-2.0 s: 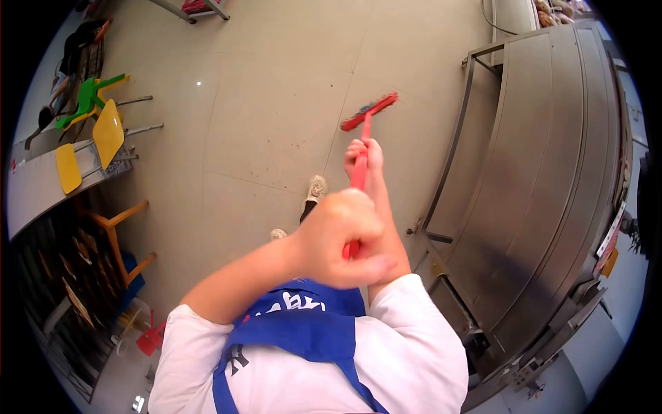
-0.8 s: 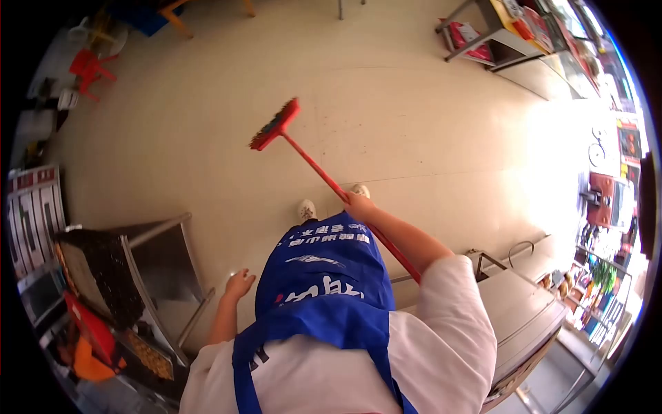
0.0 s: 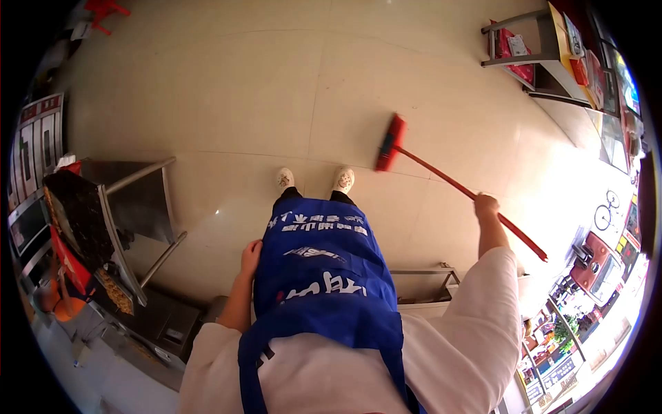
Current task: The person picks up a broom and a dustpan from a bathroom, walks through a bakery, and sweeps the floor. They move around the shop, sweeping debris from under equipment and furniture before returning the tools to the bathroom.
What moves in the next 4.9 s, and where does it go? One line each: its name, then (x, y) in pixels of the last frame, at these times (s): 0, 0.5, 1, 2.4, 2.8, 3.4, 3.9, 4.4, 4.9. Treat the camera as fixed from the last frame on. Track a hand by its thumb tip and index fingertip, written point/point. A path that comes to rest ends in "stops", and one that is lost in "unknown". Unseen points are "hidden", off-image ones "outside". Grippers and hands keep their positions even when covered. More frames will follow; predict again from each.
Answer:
red broom: (450, 181) (436, 155) (252, 61) outside outside (491, 62) (483, 25) (492, 123) (478, 113)
left hand: (259, 243)/(261, 241) (257, 210)/(259, 211) (255, 211)/(259, 211) (269, 70)/(272, 78) (267, 93)/(270, 102) (277, 34)/(277, 43) (291, 34)/(287, 41) (381, 36)/(375, 40) (359, 60)/(353, 64)
right hand: (477, 201)/(481, 200) (476, 202)/(483, 208) (279, 82)/(281, 81) outside outside (509, 74)/(520, 87) (482, 45)/(479, 51) (497, 159)/(492, 169) (485, 140)/(481, 149)

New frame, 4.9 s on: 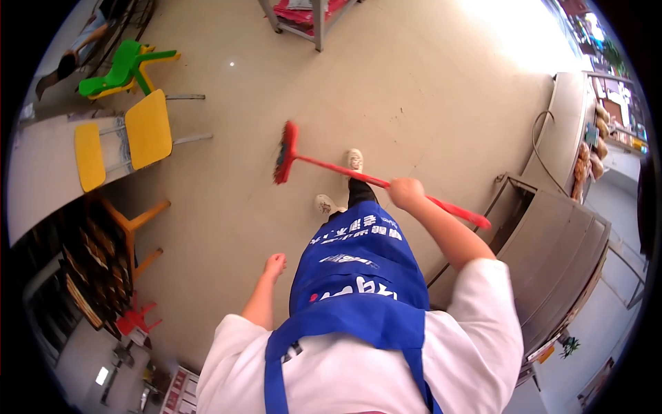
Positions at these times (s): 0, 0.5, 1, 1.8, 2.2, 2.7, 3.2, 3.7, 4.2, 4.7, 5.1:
red broom: (362, 177) (429, 127) (487, 63) (497, 17) outside outside outside hidden outside outside (527, 5)
left hand: (283, 256)/(285, 256) (297, 258)/(299, 260) (292, 152)/(292, 158) (374, 95)/(371, 103) outside unknown
right hand: (391, 190)/(398, 194) (456, 124)/(456, 123) (506, 75)/(505, 79) (515, 20)/(516, 22) outside/(533, 2) outside outside unknown

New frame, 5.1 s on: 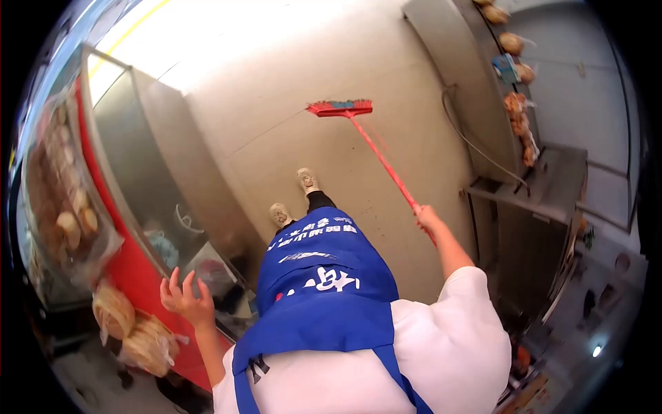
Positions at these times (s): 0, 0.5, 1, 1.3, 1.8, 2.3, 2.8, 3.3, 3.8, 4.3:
red broom: (385, 164) (409, 264) (369, 183) (342, 60) (405, 75) (437, 231) (418, 274) (401, 141) (372, 64) (362, 111)
left hand: (197, 283)/(191, 276) (306, 212)/(310, 198) (208, 190)/(205, 186) (203, 151)/(202, 152) (211, 118)/(211, 119) (363, 131)/(358, 123) (323, 136)/(313, 135) (285, 194)/(277, 191) (348, 273)/(348, 273) (296, 296)/(292, 293)
right hand: (414, 206)/(415, 215) (395, 262)/(399, 265) (355, 158)/(356, 158) (328, 35)/(327, 35) (402, 102)/(395, 97) (429, 243)/(425, 243) (415, 264)/(414, 265) (394, 151)/(396, 153) (388, 56)/(383, 57) (373, 121)/(365, 120)

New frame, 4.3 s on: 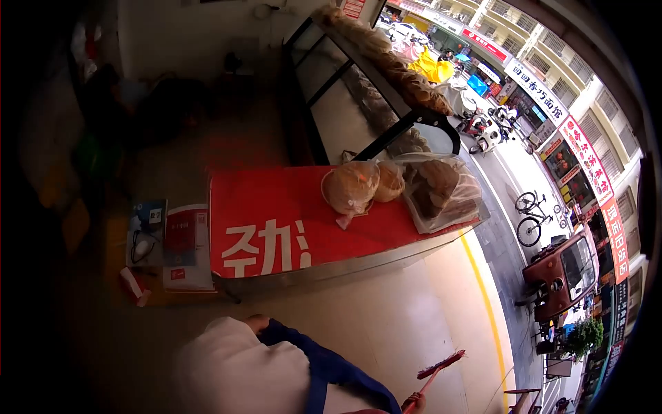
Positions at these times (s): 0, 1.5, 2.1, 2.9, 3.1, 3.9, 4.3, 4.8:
red broom: (425, 385) outside outside outside outside outside outside (508, 382)
left hand: (269, 329)/(267, 325) (313, 382)/(310, 376) (343, 373)/(339, 367) outside (390, 413)/(387, 408) (422, 386)/(417, 384) (443, 391)/(438, 388) (452, 413)/(446, 413)
right hand: (419, 392)/(418, 388) outside outside outside outside outside outside (516, 373)/(517, 374)

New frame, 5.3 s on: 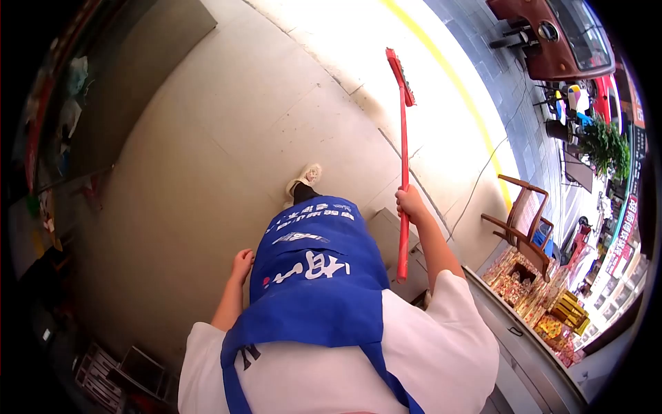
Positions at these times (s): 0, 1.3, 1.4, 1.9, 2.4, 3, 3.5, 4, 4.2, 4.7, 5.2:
red broom: (404, 157) (428, 66) (428, 61) (274, 81) (341, 53) outside (342, 0) (457, 49) (447, 75) (418, 61) outside
left hand: (251, 252)/(252, 249) (296, 259)/(296, 259) (294, 252)/(294, 250) (256, 218)/(259, 218) (301, 228)/(301, 228) (271, 139)/(271, 140) (219, 92)/(219, 99) (271, 37)/(269, 43) (283, 40)/(281, 46) (464, 2)/(473, 19) outside
right hand: (399, 194)/(400, 194) (454, 65)/(455, 65) (457, 67)/(465, 68) (324, 78)/(338, 81) (376, 45)/(384, 45) outside (376, 16)/(384, 25) (480, 65)/(488, 70) (467, 111)/(468, 128) (416, 64)/(419, 61) outside

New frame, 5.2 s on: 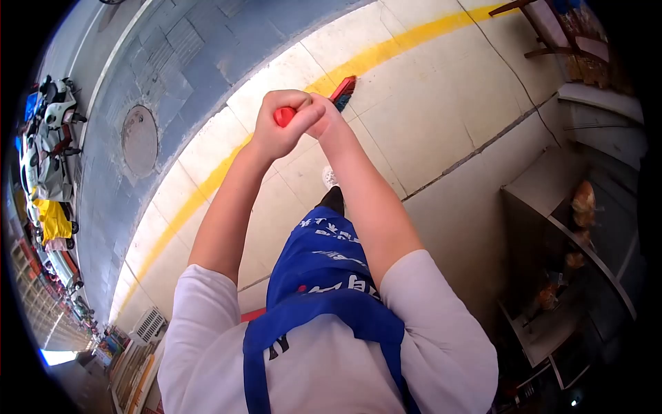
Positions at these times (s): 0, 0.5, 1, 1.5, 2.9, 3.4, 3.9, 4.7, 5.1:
red broom: (326, 105) (388, 143) (369, 15) outside (273, 42) (286, 43) outside (315, 45) (364, 260)
left hand: (315, 110)/(296, 123) (424, 216)/(399, 214) outside outside outside/(277, 4) unknown
right hand: (302, 99)/(306, 99) (388, 144)/(384, 148) (337, 29)/(337, 30) outside (299, 5)/(296, 10) outside outside (334, 54)/(334, 50) (357, 246)/(359, 244)

